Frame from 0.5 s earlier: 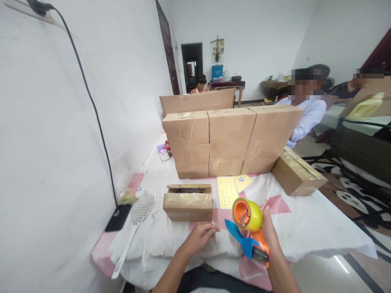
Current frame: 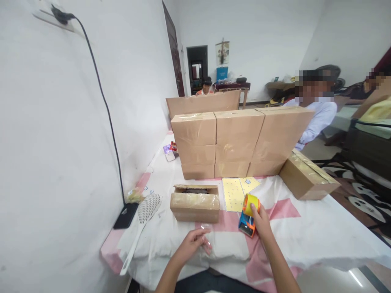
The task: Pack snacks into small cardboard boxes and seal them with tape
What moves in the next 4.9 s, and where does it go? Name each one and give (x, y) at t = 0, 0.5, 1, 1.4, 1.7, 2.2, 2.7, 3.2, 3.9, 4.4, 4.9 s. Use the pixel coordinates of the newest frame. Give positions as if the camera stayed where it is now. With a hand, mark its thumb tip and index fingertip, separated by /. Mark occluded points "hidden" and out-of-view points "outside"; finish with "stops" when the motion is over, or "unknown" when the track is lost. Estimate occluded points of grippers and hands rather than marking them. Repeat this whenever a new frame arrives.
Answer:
strip of clear tape: (206, 240) (214, 227) (207, 228) (207, 234) (231, 228) (216, 188) (213, 190) hidden hidden hidden hidden
left hand: (207, 234)/(212, 231) (216, 228)/(222, 225) (203, 234)/(210, 230) (207, 236)/(214, 237) (201, 243)/(203, 230) (201, 206)/(201, 193) (200, 210)/(209, 200) (203, 212)/(215, 204) (208, 217)/(219, 215) (207, 224)/(216, 222) (203, 234)/(210, 231)
right hand: (250, 202)/(250, 203) (211, 225)/(211, 226) (207, 226)/(205, 220) (208, 230)/(212, 237) (231, 219)/(230, 225) (217, 185)/(222, 191) (210, 185)/(213, 189) (209, 188)/(210, 182) (217, 206)/(216, 186) (211, 227)/(217, 190) (217, 241)/(223, 204)

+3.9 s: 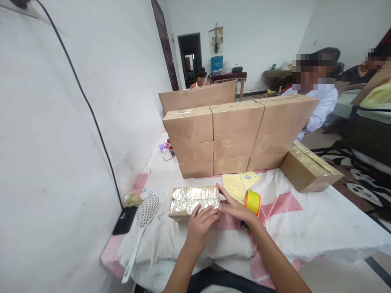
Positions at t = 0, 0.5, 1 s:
small cardboard box with taped flaps: (194, 203) (193, 207) (199, 212)
left hand: (209, 219)/(220, 217) (208, 228)/(217, 225) (204, 238)/(212, 235)
right hand: (218, 207)/(216, 185) (213, 229)/(217, 190) (219, 244)/(223, 204)

